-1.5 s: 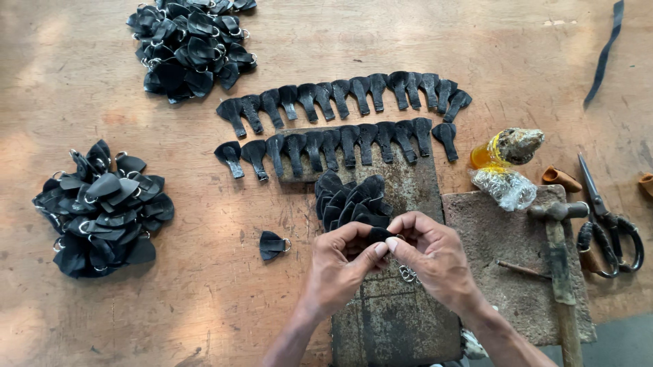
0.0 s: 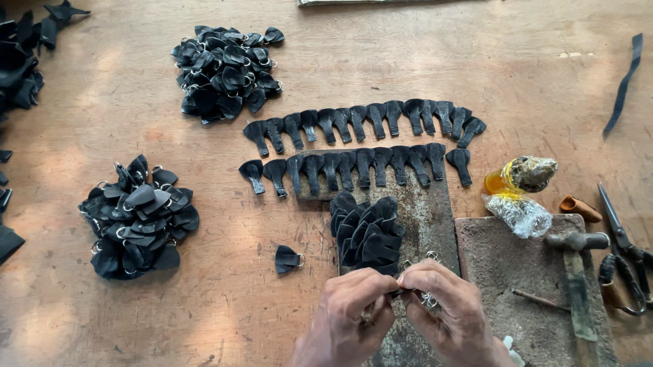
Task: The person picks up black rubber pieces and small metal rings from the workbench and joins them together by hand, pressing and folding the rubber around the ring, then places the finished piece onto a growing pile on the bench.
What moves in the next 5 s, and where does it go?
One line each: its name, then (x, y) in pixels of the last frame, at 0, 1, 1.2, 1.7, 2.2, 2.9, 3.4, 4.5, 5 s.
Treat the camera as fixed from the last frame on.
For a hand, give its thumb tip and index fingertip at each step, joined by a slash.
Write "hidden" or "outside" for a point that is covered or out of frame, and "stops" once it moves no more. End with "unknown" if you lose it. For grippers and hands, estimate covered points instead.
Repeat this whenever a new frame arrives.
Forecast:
black rubber tab with metal ring: (393, 292) (374, 264) (373, 262) (383, 272) (391, 291) (397, 291) (392, 298) (282, 262) (282, 262)
left hand: (385, 304)/(394, 290) (374, 275)/(374, 269) (380, 272)/(379, 265) (388, 282)/(391, 275) (383, 299)/(388, 291) (392, 297)/(398, 283) (399, 306)/(396, 295) (361, 272)/(358, 264) (373, 278)/(374, 254)
right hand: (405, 297)/(404, 290) (394, 278)/(394, 266) (391, 276)/(391, 264) (404, 283)/(402, 279) (405, 302)/(402, 285) (415, 296)/(413, 281) (409, 304)/(409, 292) (453, 269)/(445, 255) (411, 275)/(411, 257)

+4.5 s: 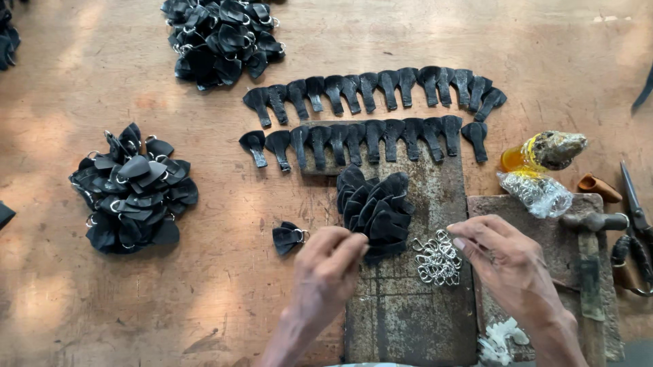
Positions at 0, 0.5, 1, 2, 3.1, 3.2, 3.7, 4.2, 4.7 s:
black rubber tab: hidden (373, 248) (379, 263) (369, 268) (378, 249) (379, 248) (377, 241) (383, 249) (392, 250)
small metal D-ring: hidden hidden (422, 246) (398, 249) (395, 247) (397, 246) (394, 243) (403, 245) (397, 250)
left hand: (366, 248)/(363, 241) (377, 255)/(379, 231) (372, 275)/(380, 243) (367, 272)/(376, 268) (391, 249)/(393, 245) (392, 253)/(394, 245) (390, 245)/(389, 233) (401, 257)/(404, 238) (393, 254)/(405, 243)
right hand: (459, 248)/(452, 233) (416, 252)/(417, 234) (432, 249)/(437, 249) (405, 254)/(408, 246) (402, 261)/(400, 242) (403, 258)/(400, 240) (402, 258)/(399, 235) (418, 245)/(417, 227) (434, 242)/(417, 232)

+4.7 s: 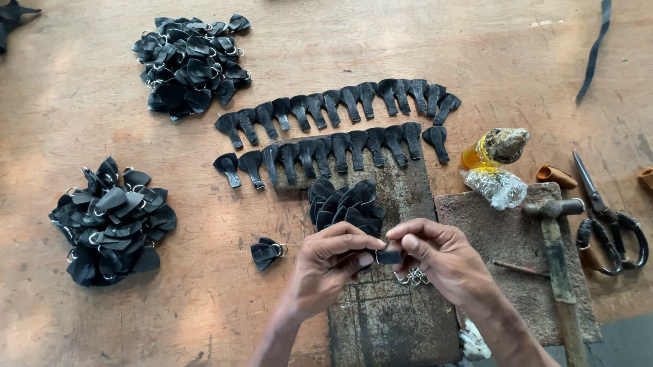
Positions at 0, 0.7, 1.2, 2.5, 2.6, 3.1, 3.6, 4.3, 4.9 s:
black rubber tab: (371, 256) (368, 237) (371, 237) (372, 240) (372, 239) (373, 236) (366, 238) (362, 242) (366, 256)
small metal D-ring: (377, 256) (383, 242) (385, 243) (386, 239) (386, 238) (386, 237) (383, 236) (380, 242) hidden
left hand: (373, 259)/(383, 247) (380, 254)/(372, 249) (372, 252)/(372, 248) (358, 232)/(361, 215) (353, 229)/(359, 216) (378, 247)/(380, 239) (372, 247)/(373, 241) (364, 251)/(368, 247) (368, 255)/(368, 263)
right hand: (410, 244)/(395, 236) (391, 246)/(386, 231) (387, 250)/(383, 232) (388, 241)/(387, 230) (388, 241)/(386, 230) (386, 243)/(385, 233) (386, 249)/(385, 242) (381, 257)/(372, 238) (376, 257)/(374, 254)

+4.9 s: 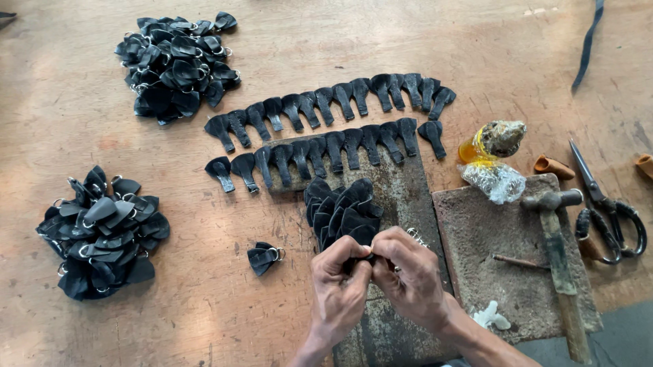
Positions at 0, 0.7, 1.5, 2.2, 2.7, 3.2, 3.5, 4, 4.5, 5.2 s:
black rubber tab: (365, 256) (374, 251) (378, 252) (315, 272) (261, 260) stops
small metal D-ring: hidden hidden hidden (332, 272) (304, 262) (276, 253) stops
black rubber tab: hidden hidden hidden (365, 243) (365, 243) (367, 241) (357, 256) (358, 247) (360, 246) (357, 255)
small metal D-ring: hidden hidden hidden hidden hidden hidden (408, 233) (394, 232) (385, 235) (382, 244)
left hand: (367, 254)/(367, 262) (371, 256)/(375, 247) (376, 256)/(380, 251) (324, 277)/(323, 271) (316, 256)/(311, 237) (362, 254)/(364, 241) (345, 251)/(337, 238) (357, 251)/(341, 245) (360, 248)/(352, 244) (370, 248)/(370, 241)
right hand: (375, 256)/(373, 253) (384, 257)/(377, 255) (386, 258)/(382, 252) (410, 254)/(400, 239) (384, 244)/(379, 224) (389, 249)/(374, 240) (412, 244)/(407, 226) (400, 244)/(398, 230) (393, 249)/(385, 226) (393, 251)/(384, 237)

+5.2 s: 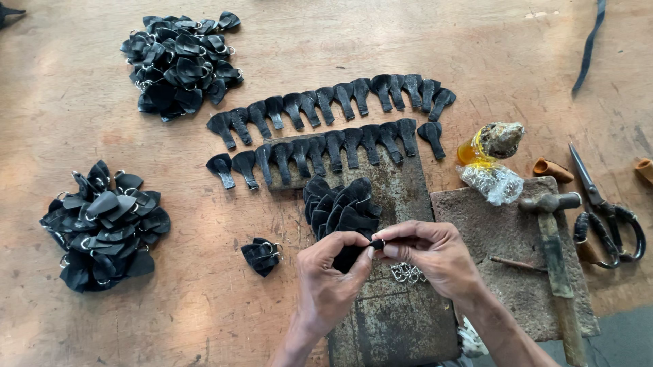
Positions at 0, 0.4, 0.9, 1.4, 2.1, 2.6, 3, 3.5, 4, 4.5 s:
black rubber tab: (355, 254) (353, 254) (362, 254) (362, 253) (362, 253) (373, 250) (368, 244) (365, 235) (368, 240) (369, 239)
small metal D-ring: (381, 244) (376, 243) (383, 244) (379, 247) (374, 249) (380, 254) (383, 243) (381, 236) (384, 234) (385, 231)
left hand: (368, 247)/(368, 240) (372, 247)/(371, 243) (386, 258)/(384, 239) (380, 256)/(378, 237) (372, 258)/(372, 241) (374, 256)/(372, 236) (379, 248)/(370, 231) (375, 244)/(367, 221) (361, 232)/(367, 225) (357, 223)/(363, 225)

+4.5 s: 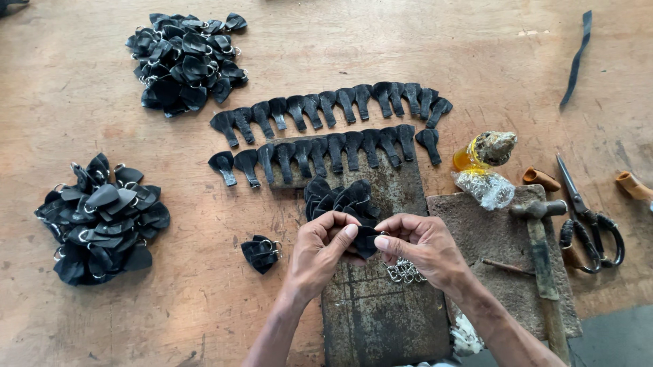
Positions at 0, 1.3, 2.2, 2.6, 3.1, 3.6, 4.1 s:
black rubber tab: (365, 241) (371, 234) (363, 243) (363, 249) (365, 255) (366, 268) (359, 279)
small metal D-ring: (381, 233) (385, 230) (375, 238) (376, 247) hidden hidden hidden
left hand: (355, 225)/(360, 227) (349, 223)/(370, 227) (361, 247)/(359, 246) (359, 260)/(360, 251) (355, 266)/(360, 256) (363, 277)/(364, 273) (354, 290)/(362, 282)
right hand: (380, 242)/(377, 233) (383, 237)/(385, 233) (377, 257)/(372, 238) (377, 258)/(380, 256) (377, 270)/(368, 256) (378, 277)/(374, 277) (364, 293)/(356, 275)

